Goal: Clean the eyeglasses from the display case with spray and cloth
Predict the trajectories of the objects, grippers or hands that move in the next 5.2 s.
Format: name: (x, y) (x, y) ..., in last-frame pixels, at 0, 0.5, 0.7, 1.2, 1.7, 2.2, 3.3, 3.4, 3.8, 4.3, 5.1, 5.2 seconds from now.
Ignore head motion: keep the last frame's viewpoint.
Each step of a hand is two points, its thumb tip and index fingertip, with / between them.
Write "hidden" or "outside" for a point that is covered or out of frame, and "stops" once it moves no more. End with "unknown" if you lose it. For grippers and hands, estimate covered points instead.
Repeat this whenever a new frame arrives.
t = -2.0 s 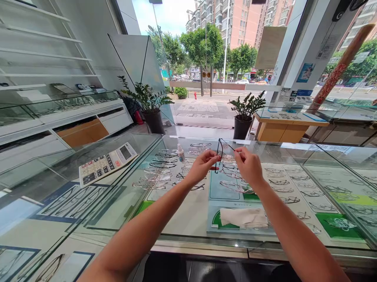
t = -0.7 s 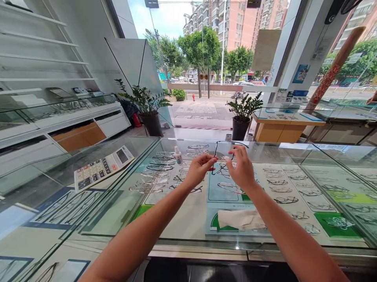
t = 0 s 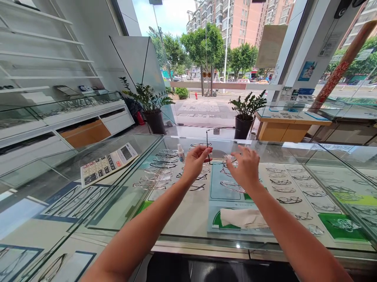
thin dark-framed eyeglasses: (209, 149) (219, 155) (221, 155) (230, 153) (230, 153) (230, 151) (222, 158) (221, 158) (219, 160) (226, 153) (232, 151) (232, 149)
small spray bottle: (181, 154) (181, 154) (181, 154) (187, 152) (193, 151) (199, 150) (201, 155) (202, 154) (201, 155) (210, 162) (98, 188) (95, 188)
left hand: (211, 149)/(210, 152) (221, 159)/(219, 161) (219, 157)/(222, 158) (184, 151)/(175, 141) (182, 151)/(179, 147) (200, 143)/(204, 144) (199, 144)/(205, 163) (201, 145)/(205, 163) (206, 148)/(203, 163) (219, 158)/(211, 169) (113, 190)/(103, 189) (112, 192)/(103, 189)
right hand: (228, 159)/(230, 157) (217, 165)/(215, 159) (218, 163)/(217, 156) (227, 157)/(225, 152) (228, 156)/(226, 151) (229, 154)/(224, 151) (223, 159)/(215, 168) (223, 159)/(215, 169) (221, 162)/(213, 169) (229, 154)/(221, 159) (235, 150)/(226, 154) (238, 148)/(228, 153)

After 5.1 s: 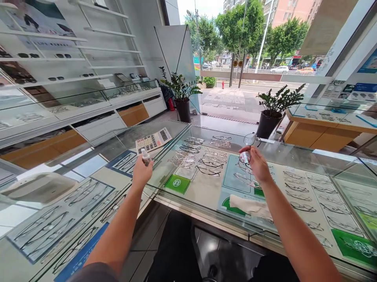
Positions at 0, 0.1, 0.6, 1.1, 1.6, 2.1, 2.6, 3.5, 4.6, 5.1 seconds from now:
thin dark-framed eyeglasses: (248, 149) (248, 147) (261, 144) (294, 167) (310, 183) (302, 174) (276, 132) (253, 130) stops
beige cleaning cloth: (251, 207) (251, 207) (251, 207) (260, 213) (259, 207) (263, 204) (245, 143) (249, 125) (245, 129) (245, 127)
left hand: (155, 160)/(149, 158) (154, 162)/(149, 158) (159, 168)/(144, 162) (264, 215)/(261, 207) (257, 208)/(259, 209) (266, 195)/(256, 196) (254, 128)/(241, 133) (250, 120)/(248, 127) (256, 122)/(249, 128) (258, 125)/(252, 128)
right hand: (251, 148)/(242, 150) (254, 147)/(244, 149) (265, 143)/(255, 144) (300, 169)/(285, 169) (316, 186)/(297, 185) (307, 177)/(291, 177) (281, 129)/(267, 135) (254, 128)/(247, 137) stops

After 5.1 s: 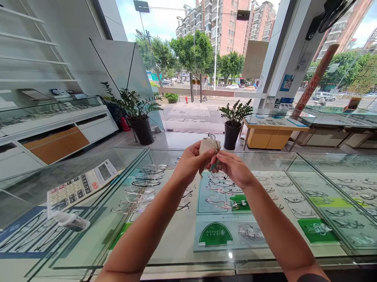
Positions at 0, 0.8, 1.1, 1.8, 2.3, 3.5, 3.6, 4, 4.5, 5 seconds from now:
thin dark-framed eyeglasses: (214, 154) (210, 155) (211, 156) (213, 154) (211, 156) (214, 154) (215, 152) (228, 143) (227, 142) (224, 143)
beige cleaning cloth: (207, 151) (205, 156) (206, 160) (209, 149) (206, 161) (208, 157) (207, 153) (216, 166) stops
left hand: (217, 149)/(214, 152) (219, 152)/(211, 154) (212, 144)/(211, 155) (218, 151)/(219, 143) (209, 144)/(212, 153) (209, 140)/(219, 145) (206, 140)/(216, 144) (216, 148)/(222, 154) (220, 150)/(226, 163) (224, 155)/(224, 163)
right hand: (217, 154)/(212, 164) (214, 160)/(211, 171) (214, 161)/(212, 174) (218, 154)/(214, 165) (213, 162)/(210, 174) (217, 154)/(212, 163) (220, 152)/(214, 162) (232, 142)/(225, 148) (230, 143)/(222, 147) (229, 143)/(221, 148)

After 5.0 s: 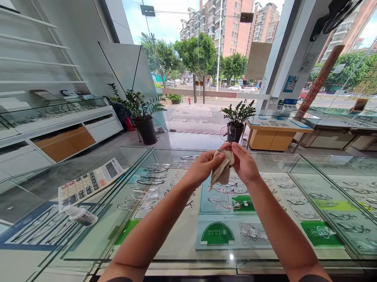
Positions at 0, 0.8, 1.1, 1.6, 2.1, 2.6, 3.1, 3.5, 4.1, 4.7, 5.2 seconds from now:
thin dark-framed eyeglasses: (227, 143) (224, 145) (225, 145) (223, 144) (223, 146) (226, 146) (225, 146) (228, 145) (225, 146) (237, 140) (221, 150)
left hand: (227, 155)/(227, 162) (230, 155)/(228, 154) (223, 150)/(225, 160) (230, 161)/(228, 155) (228, 154)/(227, 155) (226, 153)/(225, 162) (224, 151)/(228, 153) (227, 155)/(230, 157) (227, 152)/(227, 152) (215, 143)/(218, 149) (218, 150)/(226, 153)
right hand: (232, 144)/(224, 148) (228, 147)/(219, 148) (228, 148)/(218, 149) (228, 146)/(227, 149) (226, 150)/(225, 151) (228, 150)/(226, 150) (226, 151)/(223, 152) (232, 146)/(230, 148) (226, 149)/(224, 151) (241, 142)/(239, 143) (221, 153)/(220, 156)

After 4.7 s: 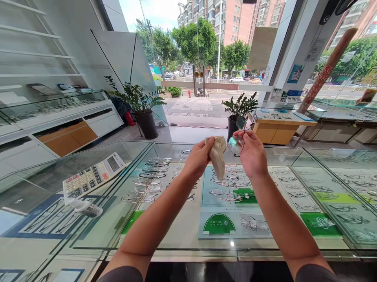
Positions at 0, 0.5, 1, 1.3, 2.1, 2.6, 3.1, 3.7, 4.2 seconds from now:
thin dark-framed eyeglasses: (239, 132) (223, 144) (237, 140) (255, 131) (245, 139) (239, 144) (242, 152) (226, 131) (224, 130)
beige cleaning cloth: (218, 156) (223, 159) (230, 163) (225, 185) (244, 224) (234, 222) stops
left hand: (216, 136)/(219, 142) (219, 143)/(228, 146) (234, 150)/(242, 153) (239, 167)/(236, 182) (254, 222)/(251, 214) (228, 154)/(221, 135) (232, 158)/(227, 135) (219, 143)/(204, 127) (215, 140)/(202, 125)
right hand: (244, 134)/(241, 135) (223, 146)/(221, 149) (237, 139)/(234, 142) (256, 130)/(255, 133) (247, 139)/(247, 142) (243, 141)/(241, 144) (242, 149)/(242, 155) (243, 145)/(251, 125) (239, 142)/(247, 127)

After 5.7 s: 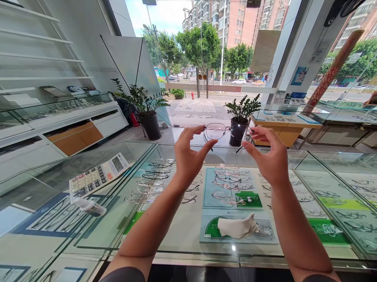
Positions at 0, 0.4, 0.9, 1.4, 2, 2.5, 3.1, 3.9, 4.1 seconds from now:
right hand: (243, 143)/(250, 130) (244, 142)/(251, 129) (242, 144)/(247, 132) (243, 143)/(249, 130) (241, 143)/(246, 129) (243, 141)/(245, 128) stops

